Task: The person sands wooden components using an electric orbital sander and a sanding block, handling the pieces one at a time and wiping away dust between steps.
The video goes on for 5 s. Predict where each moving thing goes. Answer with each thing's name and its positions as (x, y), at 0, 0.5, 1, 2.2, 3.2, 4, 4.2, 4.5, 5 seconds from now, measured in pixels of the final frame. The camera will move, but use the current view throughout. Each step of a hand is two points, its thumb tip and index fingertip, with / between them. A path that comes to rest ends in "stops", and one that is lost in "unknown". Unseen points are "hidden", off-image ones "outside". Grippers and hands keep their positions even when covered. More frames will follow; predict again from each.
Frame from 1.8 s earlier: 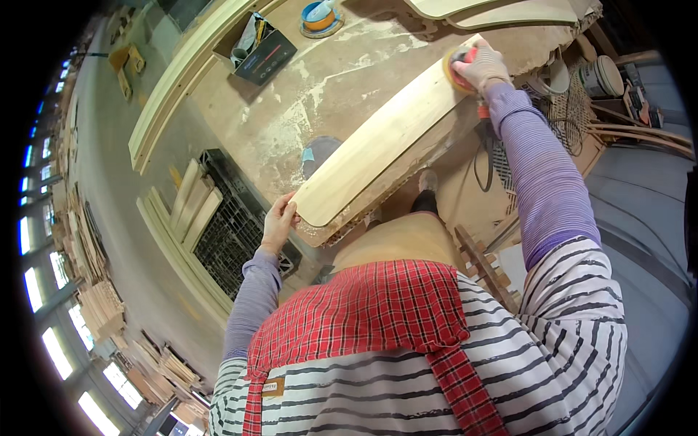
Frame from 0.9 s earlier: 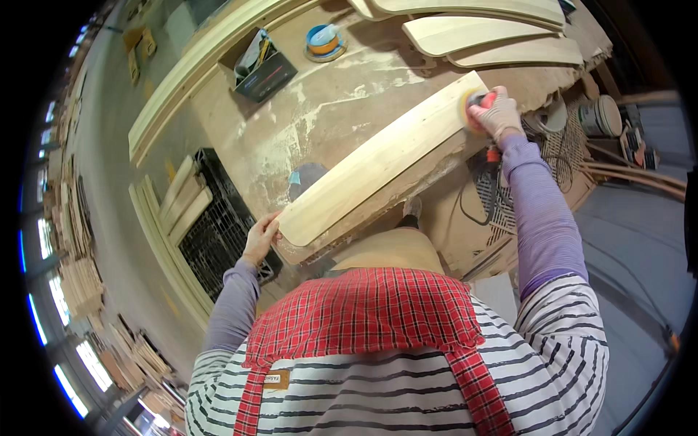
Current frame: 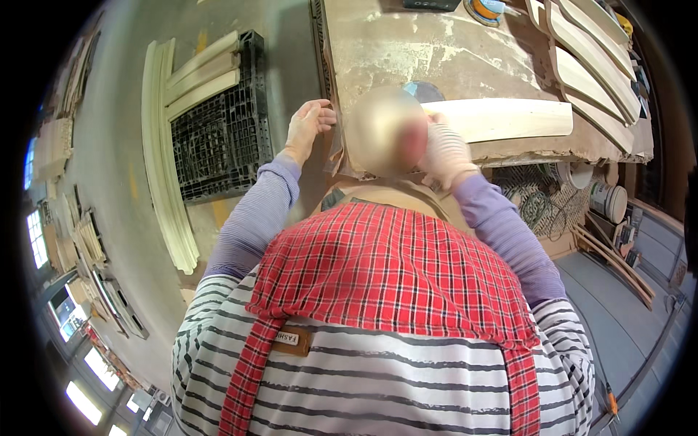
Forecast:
pale wooden board with rounded corners: (471, 120) (481, 118) (480, 119) (501, 31) (447, 130) (453, 126) (452, 123) (451, 122) (458, 118)
red orbital sander with yellow pad: (406, 140) (406, 142) (550, 128) (534, 193) (489, 127) (538, 149) (529, 142) (536, 138) (446, 116)
left hand: (320, 101)/(331, 102) (387, 89)/(390, 83) (466, 152)/(464, 99) (476, 45)/(470, 40) (415, 155)/(422, 103) (414, 153)/(416, 102) (415, 151)/(417, 101) (418, 153)/(418, 102) (369, 127)/(358, 94)
right hand: (417, 143)/(419, 128) (412, 151)/(414, 136) (547, 126)/(564, 121) (528, 198)/(551, 190) (486, 135)/(496, 121) (534, 150)/(542, 147) (524, 148)/(533, 143) (533, 138)/(545, 133) (451, 122)/(453, 106)

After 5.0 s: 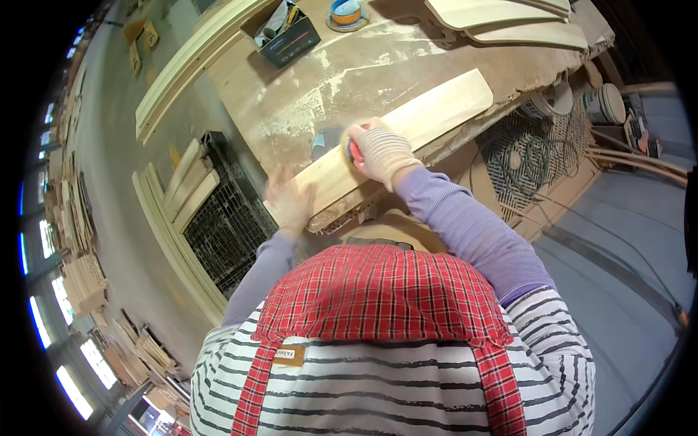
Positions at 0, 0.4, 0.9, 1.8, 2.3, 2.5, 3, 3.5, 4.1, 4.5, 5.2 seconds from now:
pale wooden board with rounded corners: (386, 133) (370, 152) (379, 145) (376, 155) (381, 151) (384, 147) (389, 137) (390, 136) (390, 136) (386, 138) (382, 137)
red orbital sander with yellow pad: (359, 148) (452, 91) (278, 196) (296, 218) (479, 123) (443, 117) (464, 101) (464, 121) (478, 83) (470, 82) (395, 123)
left hand: (313, 188)/(288, 167) (275, 199)/(277, 193) (248, 194)/(280, 187) (287, 182)/(293, 188) (274, 183)/(276, 189) (276, 181)/(274, 181) (350, 144)/(347, 139) stops
right hand: (365, 151)/(361, 134) (440, 92)/(455, 69) (283, 199)/(277, 194) (310, 225)/(302, 213) (466, 122)/(489, 106) (435, 119)/(451, 109) (462, 103)/(470, 91) (463, 128)/(472, 112) (471, 86)/(482, 71) (465, 86)/(476, 70) (401, 130)/(402, 117)

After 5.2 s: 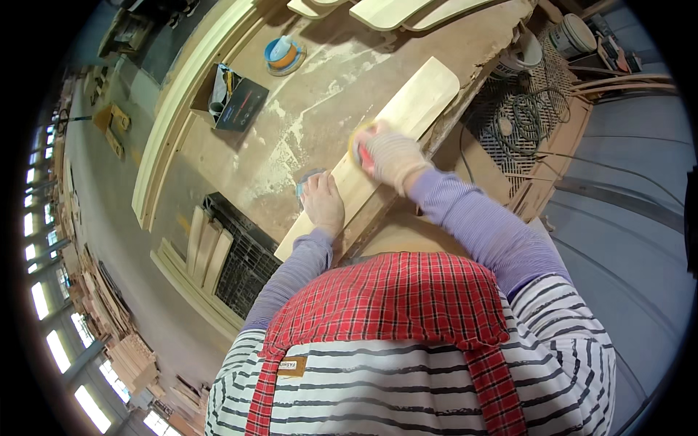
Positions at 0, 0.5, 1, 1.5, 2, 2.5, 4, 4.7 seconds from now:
red orbital sander with yellow pad: (366, 150) (430, 79) (395, 110) (368, 134) (430, 75) (423, 86) (419, 111) (320, 252)
left hand: (333, 178)/(330, 173) (333, 182)/(329, 177) (335, 182)/(331, 177) (334, 178)/(330, 172) (336, 179)/(332, 174) (336, 180)/(333, 174) (264, 249)/(278, 244) (262, 234)/(282, 231)
right hand: (374, 155)/(371, 142) (426, 85)/(436, 63) (398, 116)/(402, 92) (372, 139)/(373, 125) (426, 84)/(430, 61) (424, 90)/(427, 66) (409, 118)/(416, 93) (323, 253)/(315, 243)

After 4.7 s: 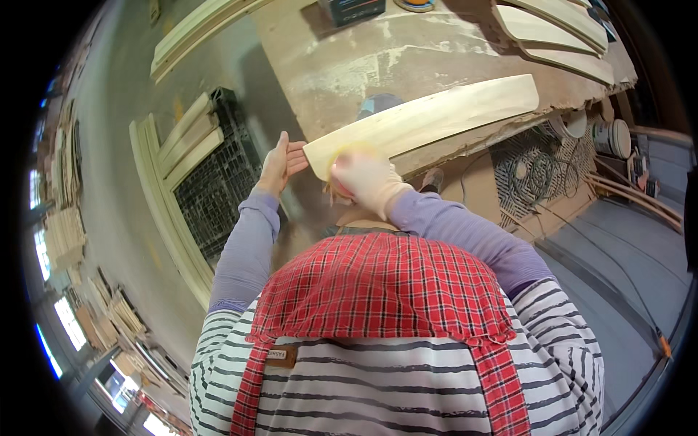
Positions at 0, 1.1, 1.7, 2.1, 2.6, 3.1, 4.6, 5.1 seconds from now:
pale wooden board with rounded corners: (425, 122) (429, 114) (423, 103) (426, 110) (421, 110) (419, 102) (439, 134) (436, 140)
red orbital sander with yellow pad: (347, 174) (514, 111) (486, 120) (546, 120) (529, 114) (525, 97) (538, 149) (533, 138)
left hand: (285, 134)/(303, 143) (416, 154)/(407, 99) (392, 120)/(399, 101) (387, 128)/(399, 106) (388, 129)/(401, 107) (395, 120)/(406, 105) (406, 138)/(432, 118) (417, 148)/(439, 126)
right hand: (350, 177)/(346, 163) (509, 114)/(526, 99) (486, 136)/(498, 115) (544, 117)/(554, 107) (524, 111)/(530, 98) (519, 95)/(525, 85) (545, 146)/(537, 143) (535, 147)/(535, 134)

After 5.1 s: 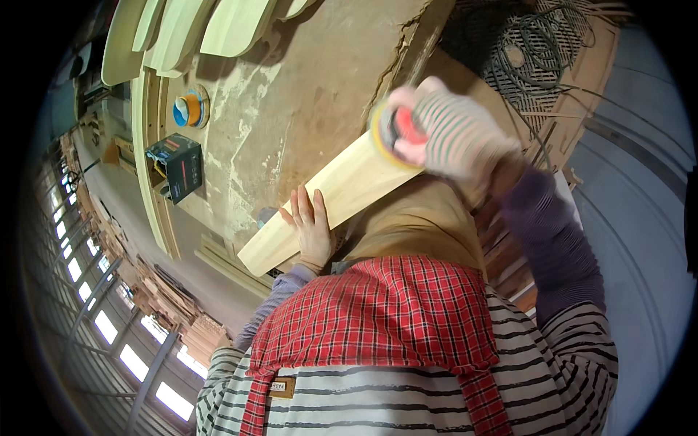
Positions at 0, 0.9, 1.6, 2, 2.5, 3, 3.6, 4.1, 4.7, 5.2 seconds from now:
pale wooden board with rounded corners: (333, 194) (328, 178) (306, 172) (324, 174) (312, 180) (295, 207) (302, 185) (297, 195) (298, 216) (293, 211)
red orbital sander with yellow pad: (402, 130) (437, 139) (346, 125) (325, 208) (303, 207) (276, 238) (363, 106) (282, 206) (273, 261) (284, 208)
left hand: (323, 214)/(318, 189) (314, 221)/(310, 177) (261, 246)/(257, 229) (275, 257)/(262, 237) (275, 253)/(266, 236) (275, 248)/(273, 239) (275, 252)/(273, 235) (281, 253)/(273, 241) stops
right hand: (411, 147)/(408, 114) (435, 158)/(437, 119) (339, 130)/(338, 98) (328, 218)/(327, 193) (306, 216)/(288, 190) (273, 245)/(264, 226) (328, 115)/(343, 60) (278, 211)/(265, 184) (269, 264)/(263, 252) (278, 213)/(264, 188)

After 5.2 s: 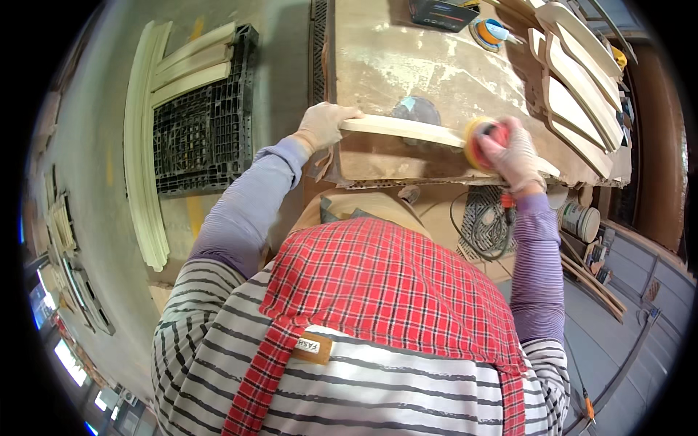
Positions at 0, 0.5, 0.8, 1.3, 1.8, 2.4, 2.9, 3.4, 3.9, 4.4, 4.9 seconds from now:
pale wooden board with rounded corners: (449, 137) (465, 139) (461, 134) (458, 124) (459, 119) (448, 125) (425, 131) (427, 131) (461, 128) (468, 144) (473, 138)
red orbital sander with yellow pad: (487, 142) (449, 121) (463, 125) (508, 117) (455, 92) (395, 113) (462, 108) (538, 128) (512, 162) (538, 197) (550, 201)
left hand: (342, 127)/(362, 115) (347, 125)/(360, 113) (343, 126)/(351, 115) (353, 119)/(356, 96) (361, 120)/(368, 95) (337, 141)/(345, 118) (320, 152)/(324, 129) (312, 151)/(312, 133) (433, 127)/(449, 115) (442, 133)/(449, 125) (444, 125)/(449, 115)
right hand: (487, 139)/(504, 126) (455, 119)/(466, 111) (466, 127)/(475, 120) (507, 114)/(522, 105) (454, 86)/(470, 80) (403, 125)/(408, 107) (474, 110)/(480, 104) (536, 129)/(546, 128) (505, 174)/(521, 159) (527, 199)/(545, 197) (551, 201)/(554, 201)

